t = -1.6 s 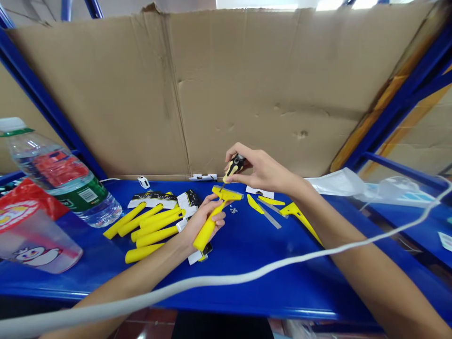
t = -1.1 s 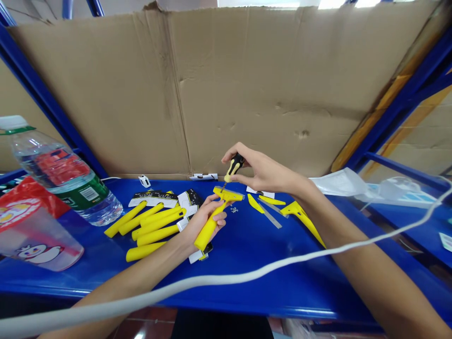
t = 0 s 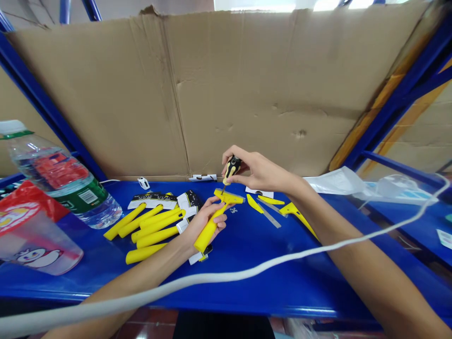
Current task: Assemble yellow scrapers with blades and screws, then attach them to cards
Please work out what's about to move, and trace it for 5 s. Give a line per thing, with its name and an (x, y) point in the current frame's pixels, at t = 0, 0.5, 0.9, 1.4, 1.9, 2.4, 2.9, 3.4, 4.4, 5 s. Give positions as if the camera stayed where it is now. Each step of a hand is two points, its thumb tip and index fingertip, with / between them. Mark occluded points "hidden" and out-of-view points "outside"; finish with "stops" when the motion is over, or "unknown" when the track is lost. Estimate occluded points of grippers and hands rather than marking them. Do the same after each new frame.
black and yellow screwdriver: (231, 169) (231, 173) (258, 187) (264, 193) (266, 191) (274, 187) (276, 186) (302, 174) (314, 175) (313, 175)
yellow scraper: (213, 222) (215, 223) (211, 209) (222, 212) (233, 220) (241, 207) (244, 205) (258, 184) (271, 174) (270, 175)
black and white packaging card: (203, 177) (203, 177) (203, 177) (203, 177) (203, 177) (209, 177) (210, 174) (226, 183) (237, 197) (244, 204)
left hand: (226, 203)/(218, 197) (229, 208)/(219, 201) (227, 197)/(217, 187) (235, 204)/(225, 190) (245, 211)/(235, 205) (210, 179)/(208, 176) (206, 172)/(204, 173) (225, 188)/(217, 179) (233, 197)/(223, 185) (238, 203)/(233, 195)
right hand: (229, 181)/(227, 167) (227, 184)/(230, 173) (253, 189)/(256, 187) (255, 189)/(258, 198) (252, 199)/(256, 200) (260, 188)/(262, 190) (262, 187)/(265, 189) (285, 170)/(288, 174) (297, 165)/(303, 170) (296, 166)/(302, 169)

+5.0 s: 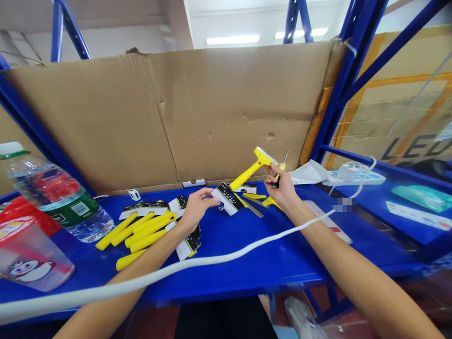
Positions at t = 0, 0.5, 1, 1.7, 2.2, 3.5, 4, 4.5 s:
black and yellow screwdriver: (282, 168) (282, 167) (269, 170) (277, 165) (267, 168) (252, 175) (239, 184) (240, 185)
yellow scraper: (249, 172) (248, 171) (237, 179) (241, 176) (234, 180) (226, 213) (212, 211) (212, 236)
black and white packaging card: (227, 199) (229, 196) (227, 196) (228, 194) (227, 198) (228, 192) (213, 182) (209, 202)
left hand: (222, 199)/(218, 193) (218, 189)/(221, 191) (213, 182)/(218, 189) (208, 206)/(219, 188) (225, 200)/(217, 191) (227, 197)/(227, 194) (212, 181)/(214, 187) (228, 210)/(229, 218)
right hand: (267, 162)/(273, 164) (268, 161)/(273, 164) (255, 166)/(261, 171) (261, 163)/(270, 167) (251, 169)/(260, 172) (238, 180)/(244, 186) (229, 186)/(231, 198) (226, 194)/(236, 199)

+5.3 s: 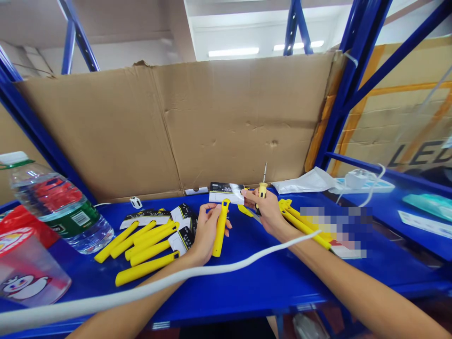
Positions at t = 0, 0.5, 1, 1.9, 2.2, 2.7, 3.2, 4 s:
black and yellow screwdriver: (263, 188) (265, 188) (258, 190) (255, 189) (269, 191) (271, 196) (263, 179) (255, 190)
yellow scraper: (222, 222) (222, 207) (213, 221) (189, 257) (168, 286) (157, 262) stops
black and white packaging card: (227, 193) (230, 189) (224, 198) (210, 220) (195, 258) (188, 238) stops
yellow scraper: (298, 223) (298, 223) (298, 223) (297, 225) (297, 225) (297, 228) (260, 210) (234, 213)
left hand: (221, 202)/(216, 206) (230, 207)/(212, 198) unknown
right hand: (240, 191)/(256, 197) (242, 188)/(256, 196) (238, 193)/(250, 198) (250, 197)/(253, 194) (268, 204)/(270, 197) (269, 206)/(270, 202) (250, 189)/(248, 187) (238, 195)/(246, 197)

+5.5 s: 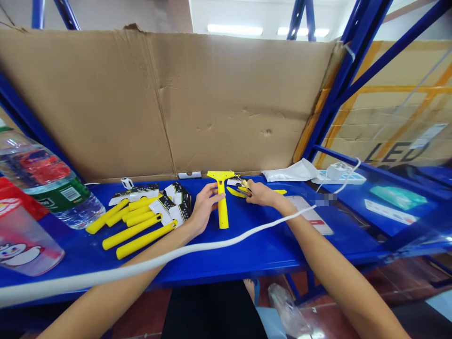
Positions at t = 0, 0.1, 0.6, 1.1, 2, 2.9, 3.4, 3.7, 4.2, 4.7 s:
black and yellow screwdriver: (245, 185) (245, 184) (252, 182) (260, 166) (241, 179) (236, 184) (254, 174) (252, 175) (251, 177) (248, 177)
yellow scraper: (222, 198) (222, 197) (223, 199) (231, 215) (220, 218) (214, 215) stops
thin metal blade: hidden hidden hidden (243, 175) (224, 189) (221, 187) (225, 190) (227, 191) (228, 192) (224, 190)
yellow blade clamp plate: (236, 192) (236, 192) (236, 192) hidden hidden hidden (238, 177) (238, 178) (234, 178) (226, 177)
left hand: (228, 193)/(223, 186) (228, 194)/(223, 186) (229, 195)/(224, 187) (239, 210)/(232, 200) (232, 193)/(230, 195) (222, 187)/(219, 192) (225, 190)/(223, 194) stops
right hand: (243, 199)/(244, 192) (243, 199)/(245, 192) (249, 196)/(250, 189) (241, 175)/(250, 176) (226, 192)/(237, 188) (232, 190)/(234, 184) (234, 177)/(245, 177) (235, 176)/(245, 177) (240, 170)/(238, 172) (231, 179)/(235, 180)

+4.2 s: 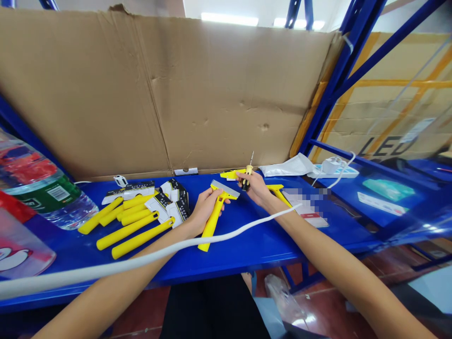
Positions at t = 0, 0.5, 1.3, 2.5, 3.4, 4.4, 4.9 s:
black and yellow screwdriver: (249, 172) (246, 172) (235, 180) (235, 182) (235, 180) (242, 176) (236, 181)
yellow scraper: (213, 217) (211, 214) (213, 214) (217, 220) (217, 220) (221, 210) (204, 191)
thin metal blade: (226, 188) (222, 186) hidden hidden hidden hidden (200, 161)
yellow blade clamp plate: (231, 174) (224, 172) (217, 186) (232, 198) (232, 195) (221, 183) (200, 166)
left hand: (225, 188)/(223, 193) (222, 186)/(220, 191) (219, 189)/(220, 192) (238, 194)/(235, 206) (239, 193)/(236, 207) (228, 184)/(230, 195) (209, 168)/(212, 177)
right hand: (238, 166)/(235, 168) (229, 175)/(233, 176) (221, 186)/(224, 187) (221, 186)/(229, 191) (221, 182)/(232, 187) (227, 179)/(232, 184) (228, 182)/(229, 176)

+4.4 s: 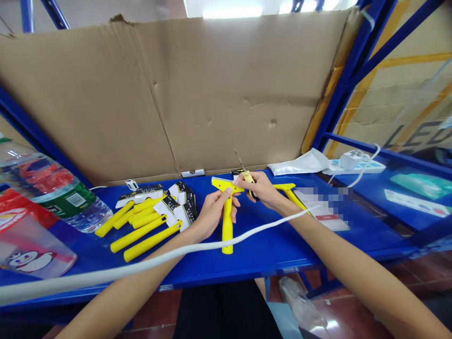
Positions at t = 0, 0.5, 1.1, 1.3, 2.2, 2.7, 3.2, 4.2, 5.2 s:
black and yellow screwdriver: (248, 178) (243, 182) (235, 189) (229, 187) (229, 187) (229, 187) (229, 187) (229, 187) hidden
yellow scraper: (227, 214) (209, 195) (206, 208) (206, 207) (207, 206) (211, 215) (210, 218) (232, 190) (235, 199)
thin metal blade: hidden (204, 164) (204, 179) (204, 178) (207, 179) (213, 186) (214, 188) (236, 166) (229, 174)
yellow blade clamp plate: (227, 186) (204, 170) (204, 183) (203, 182) (207, 183) (213, 190) (214, 192) (232, 169) (227, 178)
left hand: (234, 187)/(236, 198) (213, 171)/(217, 180) (209, 183)/(212, 192) (209, 181)/(212, 192) (214, 181)/(215, 193) (222, 190)/(222, 205) (221, 190)/(222, 204) (218, 186)/(217, 189) (218, 195)/(219, 196)
right hand: (232, 181)/(238, 186) (234, 184)/(236, 177) (228, 193)/(227, 189) (227, 198)/(225, 200) (231, 196)/(230, 199) (227, 195)/(223, 193) (228, 199)/(221, 197) (236, 169)/(238, 171) (231, 175)/(233, 175)

